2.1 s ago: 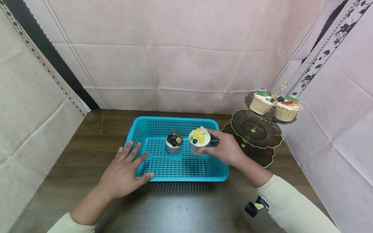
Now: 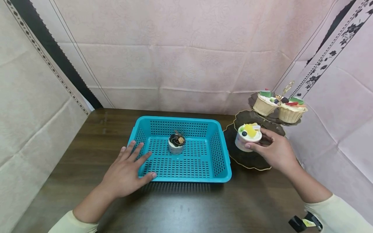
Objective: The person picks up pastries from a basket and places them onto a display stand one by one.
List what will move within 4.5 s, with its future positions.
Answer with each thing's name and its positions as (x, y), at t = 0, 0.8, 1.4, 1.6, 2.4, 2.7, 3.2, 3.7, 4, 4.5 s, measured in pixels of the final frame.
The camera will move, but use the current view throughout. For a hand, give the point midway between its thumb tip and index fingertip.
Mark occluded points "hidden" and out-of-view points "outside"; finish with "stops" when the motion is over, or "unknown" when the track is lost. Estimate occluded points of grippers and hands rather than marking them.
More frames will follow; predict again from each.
pink cake with yellow fruit topping: (248, 137) (261, 139) (274, 139) (277, 139) (281, 138) (279, 138) (276, 136) (268, 134) stops
right hand: (251, 137) (263, 139) (276, 139) (279, 139) (282, 138) (281, 137) (279, 135) (281, 135) (280, 137) (271, 142)

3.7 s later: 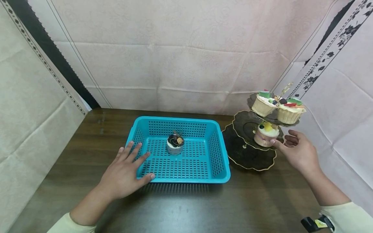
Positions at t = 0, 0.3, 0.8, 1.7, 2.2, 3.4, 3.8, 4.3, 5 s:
right hand: (279, 136) (279, 137) (270, 143) (233, 143) (220, 143) (198, 143) (194, 143) (189, 143) (183, 143)

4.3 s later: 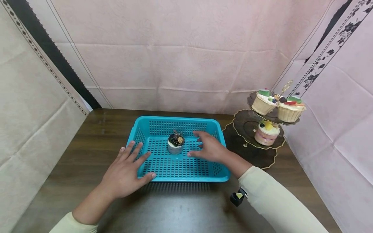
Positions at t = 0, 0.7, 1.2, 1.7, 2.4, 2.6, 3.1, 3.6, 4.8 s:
right hand: (189, 143) (184, 143) (180, 144) (179, 143) stops

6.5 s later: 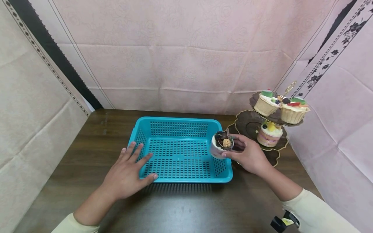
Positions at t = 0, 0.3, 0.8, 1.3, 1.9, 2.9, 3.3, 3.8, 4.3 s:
round cake with chocolate topping: (221, 145) (230, 149) (243, 155) (254, 163) (261, 167) (270, 164) (269, 162) (267, 161) (262, 158)
right hand: (224, 145) (233, 147) (246, 154) (257, 162) (264, 166) (274, 163) (271, 161) (267, 160) (268, 158)

